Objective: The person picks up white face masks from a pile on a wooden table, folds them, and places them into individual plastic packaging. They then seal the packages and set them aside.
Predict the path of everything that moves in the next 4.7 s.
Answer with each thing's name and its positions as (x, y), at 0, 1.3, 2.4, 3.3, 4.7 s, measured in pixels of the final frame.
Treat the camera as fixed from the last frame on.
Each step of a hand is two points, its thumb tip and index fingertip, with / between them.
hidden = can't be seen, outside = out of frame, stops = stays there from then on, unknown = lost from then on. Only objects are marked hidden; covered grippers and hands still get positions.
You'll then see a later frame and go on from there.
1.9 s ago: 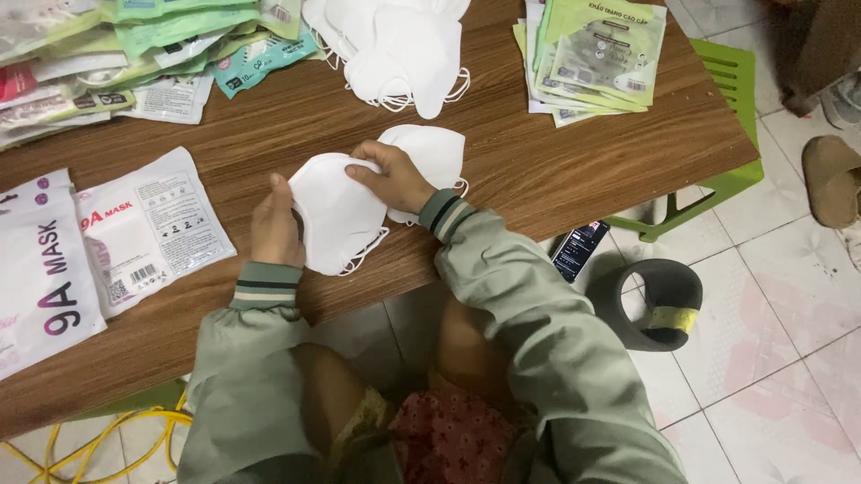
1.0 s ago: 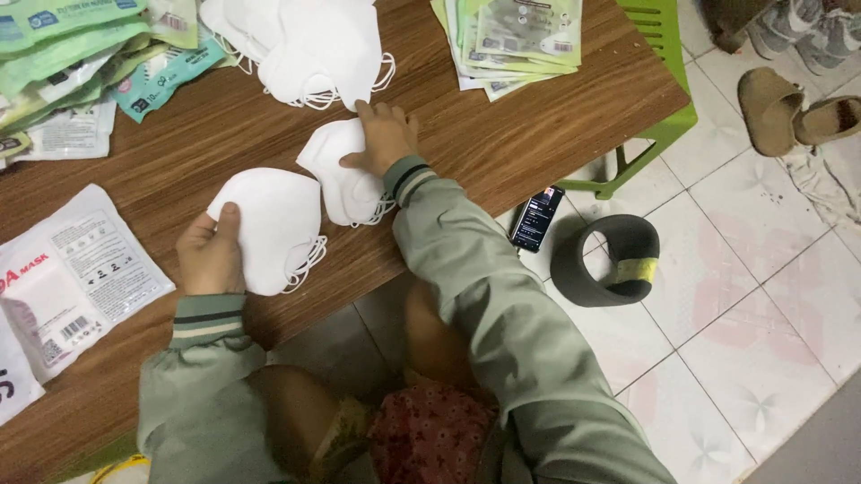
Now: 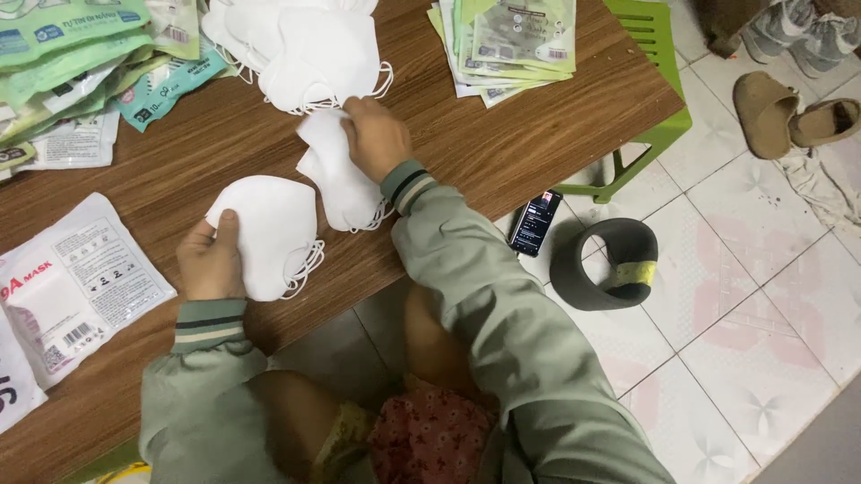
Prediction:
stack of white face masks: (266, 234) (287, 233) (275, 230) (282, 228) (272, 227)
white face mask: (336, 155) (287, 226) hidden hidden hidden
white face mask: hidden (312, 179) (312, 179) (252, 225) hidden
left hand: (228, 210)/(232, 207) (229, 205)/(258, 209) (236, 217)/(232, 193) (243, 195)/(255, 199) (230, 208)/(237, 201)
right hand: (345, 119)/(344, 116) (289, 183)/(291, 180) (346, 164)/(355, 109) (288, 170)/(288, 158) (356, 120)/(356, 117)

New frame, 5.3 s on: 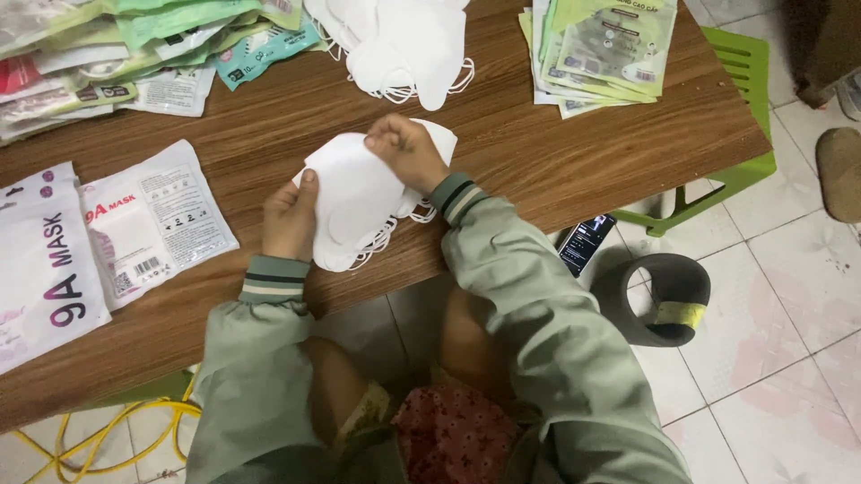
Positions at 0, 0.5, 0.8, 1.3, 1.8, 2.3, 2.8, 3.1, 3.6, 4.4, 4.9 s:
stack of white face masks: (347, 204) (346, 204) (341, 202) (342, 202) (324, 201) (340, 206) (310, 198) (319, 223) (313, 181) (319, 173) (323, 190)
white face mask: (352, 195) (344, 202) (339, 200) (341, 200) (327, 198) hidden hidden hidden hidden hidden hidden
white face mask: (425, 157) (425, 157) (425, 157) (401, 168) (423, 119) (363, 190) hidden hidden hidden hidden hidden
left hand: (312, 171)/(321, 177) (308, 174)/(319, 182) (304, 170)/(316, 177) (307, 171)/(314, 177) (289, 175)/(302, 196) (291, 166)/(315, 179) (286, 177)/(284, 176) (286, 176)/(275, 166) (284, 160)/(295, 160) (275, 168)/(276, 161) (289, 151)/(281, 145)
right hand: (364, 139)/(364, 133) (365, 133)/(367, 133) (406, 155)/(424, 117) (414, 162)/(429, 106) (427, 96)/(431, 92) (365, 140)/(365, 136) (378, 166)/(336, 133) (336, 192)/(333, 178) (336, 189)/(341, 181) (337, 192)/(348, 171) (341, 187)/(340, 159)

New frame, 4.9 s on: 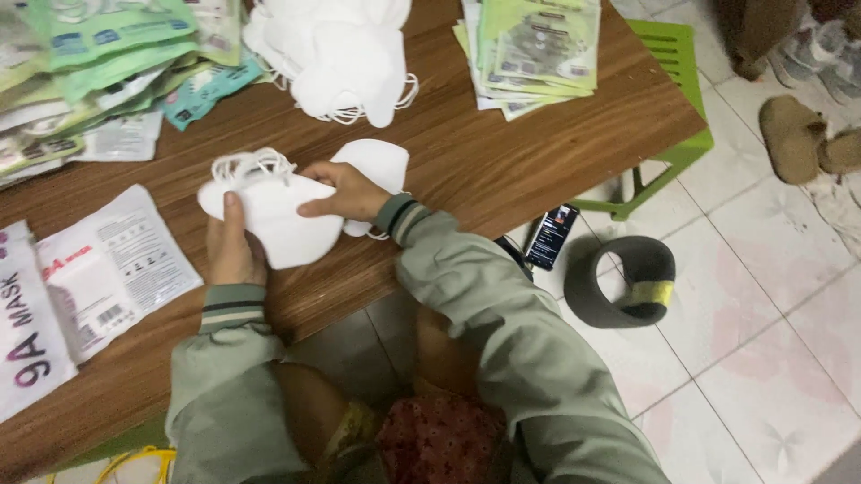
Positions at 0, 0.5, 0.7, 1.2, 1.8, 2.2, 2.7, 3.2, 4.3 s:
stack of white face masks: (276, 215) (301, 235) (301, 222) (295, 239) (303, 245) (278, 237) (270, 226) (272, 234) (275, 236)
left hand: (233, 181)/(229, 176) (288, 212)/(246, 169) (281, 212)/(258, 177) (285, 212)/(260, 192) (263, 203)/(279, 208) (219, 192)/(257, 196) (223, 180)/(277, 182) (228, 191)/(280, 188) (234, 194)/(278, 186)
right hand: (295, 210)/(293, 183) (298, 228)/(281, 204) (308, 214)/(295, 189) (280, 219)/(266, 166) (294, 208)/(293, 172) (295, 199)/(288, 179) (294, 197)/(286, 171) (294, 210)/(283, 198) (290, 217)/(281, 194)

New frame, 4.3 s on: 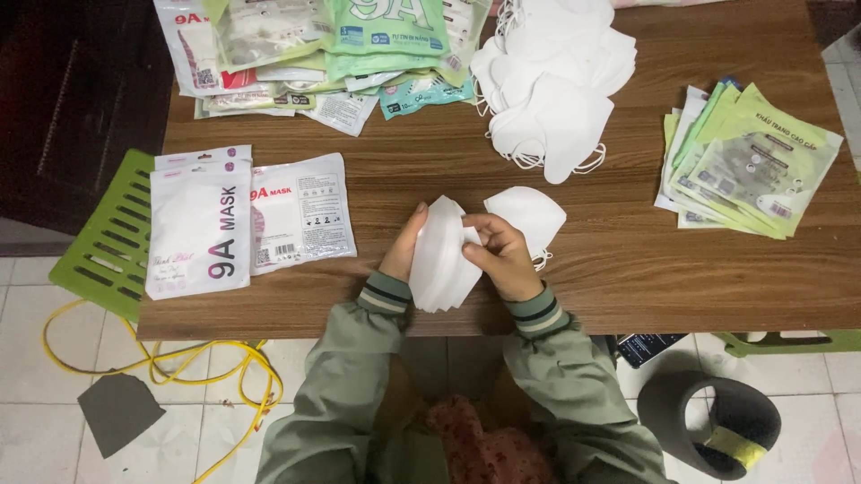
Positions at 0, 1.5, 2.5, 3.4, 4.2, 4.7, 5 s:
stack of white face masks: (443, 255) (442, 255) (443, 253) (447, 255) (448, 254) (449, 257) (466, 207)
left hand: (430, 211)/(461, 213) (424, 209)/(448, 211) (427, 207)/(452, 210) (429, 210)/(452, 217) (434, 204)/(455, 218) (448, 221)/(437, 223) (399, 202)/(390, 203)
right hand: (463, 247)/(461, 222) (461, 249)/(462, 219) (464, 239)/(462, 210) (466, 240)/(460, 224) (463, 241)/(461, 220) (459, 241)/(462, 211) (496, 210)/(513, 182)

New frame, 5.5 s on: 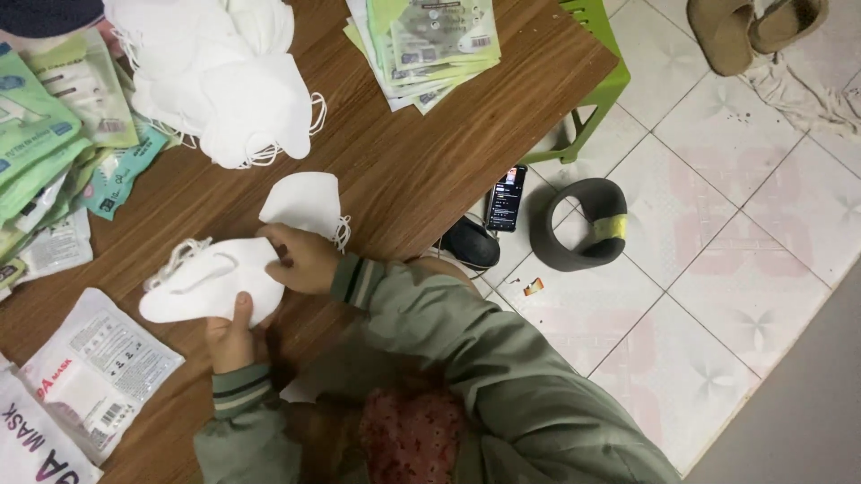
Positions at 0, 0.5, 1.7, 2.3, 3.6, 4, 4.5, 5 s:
stack of white face masks: (215, 281) (230, 293) (216, 289) (167, 338) (384, 212) (343, 241) (278, 294) (299, 283)
small pile of white face masks: (304, 207) (294, 209) (301, 174) stops
light green plastic mask pouch: (441, 27) (441, 27) (334, 52) (262, 260) (241, 280) (230, 279) (222, 297) (240, 290)
left hand: (243, 283)/(234, 272) (252, 299)/(253, 299) (241, 295)/(242, 297) (196, 341)/(194, 333) (309, 281)/(270, 263) (284, 292)/(274, 275) (282, 280)/(243, 272) (279, 292)/(280, 285)
right hand: (267, 261)/(255, 234) (317, 264)/(315, 244) (338, 128)/(344, 132) (236, 341)/(220, 308) (394, 206)/(398, 190) (372, 231)/(366, 212) (301, 280)/(302, 254) (309, 316)/(273, 288)

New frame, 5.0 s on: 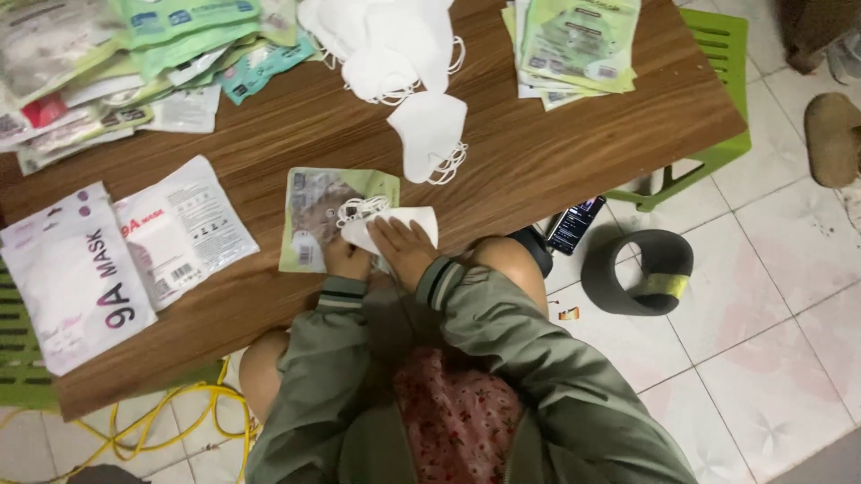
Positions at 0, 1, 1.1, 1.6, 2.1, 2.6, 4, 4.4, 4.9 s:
stack of white face masks: (390, 231) (400, 239) (396, 243) (384, 241) (352, 233) (340, 291) (169, 251) stops
small pile of white face masks: (429, 133) (429, 133) (429, 133) (429, 133) (429, 133) (429, 133) (418, 139) (403, 182) (395, 182)
light green plastic mask pouch: (336, 218) (329, 213) (328, 215) (356, 222) (358, 232) (350, 284) (165, 245) stops
left hand: (365, 233)/(368, 228) (362, 239)/(359, 220) (357, 238)/(355, 221) (382, 255)/(387, 234) (400, 266)/(401, 243) (340, 302)/(315, 269) (317, 198)/(317, 186) (343, 202)/(345, 197) (347, 212)/(349, 205)
right hand: (386, 265)/(368, 227) (412, 242)/(442, 203) (410, 236)/(448, 198) (404, 246)/(407, 231) (387, 244)/(386, 234) (376, 278)/(367, 265) (420, 161)/(432, 134) (404, 172)/(415, 132) (402, 172)/(404, 136)

